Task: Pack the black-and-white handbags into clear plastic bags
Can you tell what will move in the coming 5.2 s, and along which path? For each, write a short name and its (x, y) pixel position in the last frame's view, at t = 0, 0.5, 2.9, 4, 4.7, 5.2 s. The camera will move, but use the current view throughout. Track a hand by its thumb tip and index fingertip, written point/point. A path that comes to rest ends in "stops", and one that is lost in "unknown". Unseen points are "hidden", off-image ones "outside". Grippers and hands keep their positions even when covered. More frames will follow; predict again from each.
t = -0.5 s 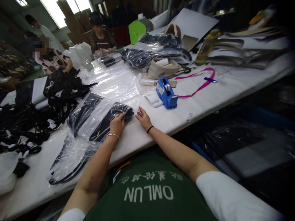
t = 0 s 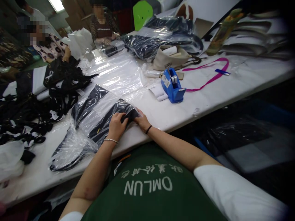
left hand: (127, 119)/(126, 114) (125, 118)/(128, 113) (136, 125)/(135, 118) (136, 123)/(138, 119) (135, 122)/(136, 122) (135, 121)/(136, 118)
right hand: (131, 117)/(134, 108) (131, 117)/(133, 115) (134, 114)/(134, 113) (184, 83)/(181, 87) (136, 118)/(140, 121) (137, 119)/(139, 121)

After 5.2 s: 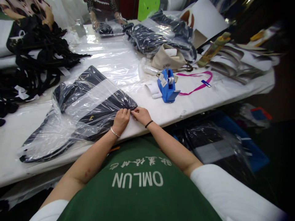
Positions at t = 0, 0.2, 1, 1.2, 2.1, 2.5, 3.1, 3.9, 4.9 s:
black-and-white handbag in clear plastic bag: (85, 104) (86, 106) (89, 117) (90, 114) (96, 109) (85, 111) (83, 110) (79, 115) (82, 113)
left hand: (129, 114)/(129, 111) (128, 113)/(129, 111) (118, 139)/(123, 133) (123, 144)/(126, 139) (104, 127)/(107, 117) (102, 134)/(103, 121) (106, 128)/(111, 120) (117, 138)/(114, 124) (118, 137)/(123, 125)
right hand: (131, 112)/(133, 114) (131, 114)/(133, 114) (120, 110)/(125, 113) (116, 96)/(119, 103) (122, 111)/(116, 113) (124, 114)/(121, 113) (117, 119)/(116, 121) (111, 118)/(114, 124) (139, 107)/(138, 111)

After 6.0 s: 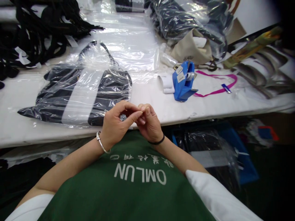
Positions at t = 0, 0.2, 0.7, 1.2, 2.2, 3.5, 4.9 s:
black-and-white handbag in clear plastic bag: (83, 95) (83, 95) (83, 95) (83, 95) (88, 93) (83, 96) (84, 96)
left hand: (142, 114)/(138, 112) (144, 114)/(140, 113) (144, 115)/(140, 116) (145, 113)/(140, 115) (114, 123)/(121, 117) (119, 126)/(122, 114) (119, 123)/(128, 117)
right hand: (147, 108)/(142, 112) (149, 109)/(144, 113) (151, 112)/(144, 115) (156, 110)/(149, 114) (129, 114)/(125, 111) (118, 107)/(124, 112) (178, 99)/(178, 102)

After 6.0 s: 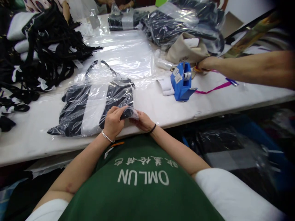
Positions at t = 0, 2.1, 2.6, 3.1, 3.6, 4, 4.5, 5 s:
black-and-white handbag in clear plastic bag: (95, 107) (241, 159) hidden hidden hidden hidden hidden hidden
black handbag with white band and tags: (27, 25) (27, 25) (27, 25) (27, 25) (20, 11) (56, 51) (109, 105) (123, 110)
left hand: (122, 115)/(128, 106) (141, 97)/(140, 88) (85, 97)/(86, 95) (40, 64)/(26, 57) (8, 9)/(4, 16) (37, 14)/(41, 37) (78, 111)/(76, 111) (87, 121)/(87, 118)
right hand: (131, 113)/(131, 114) outside (121, 107)/(116, 107) unknown

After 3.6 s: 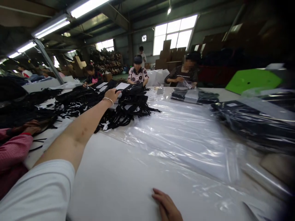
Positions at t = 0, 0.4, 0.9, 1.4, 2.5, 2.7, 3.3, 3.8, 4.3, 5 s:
black handbag with white band and tags: (124, 89) (131, 136) (146, 193) outside outside outside outside (165, 220) outside outside
left hand: (120, 92)/(116, 92) (145, 148)/(132, 143) (112, 185)/(110, 177) (111, 193)/(113, 185) (125, 201)/(133, 198) (123, 201)/(131, 187) (117, 173)/(120, 172) (134, 154)/(134, 152) (131, 149)/(131, 150) (132, 149)/(131, 150)
right hand: (159, 203)/(152, 198) (179, 196)/(173, 188) outside outside (125, 188)/(124, 203) (137, 164)/(136, 157) (138, 152)/(140, 154) (135, 154)/(135, 154) (132, 152)/(135, 156) (133, 152)/(135, 152)

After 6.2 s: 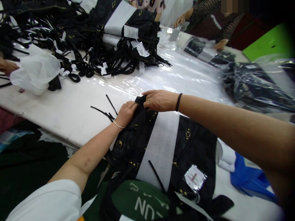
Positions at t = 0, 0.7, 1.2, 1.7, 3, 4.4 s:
left hand: (136, 110)/(138, 106) (137, 119)/(143, 114) (139, 119)/(144, 111) (124, 137)/(131, 138) (116, 144)/(115, 140) (140, 110)/(137, 100)
right hand: (146, 111)/(148, 110) (142, 105)/(140, 105) (137, 102)/(136, 100) (137, 100)/(138, 99) (135, 99)/(137, 98) (132, 96)/(135, 99)

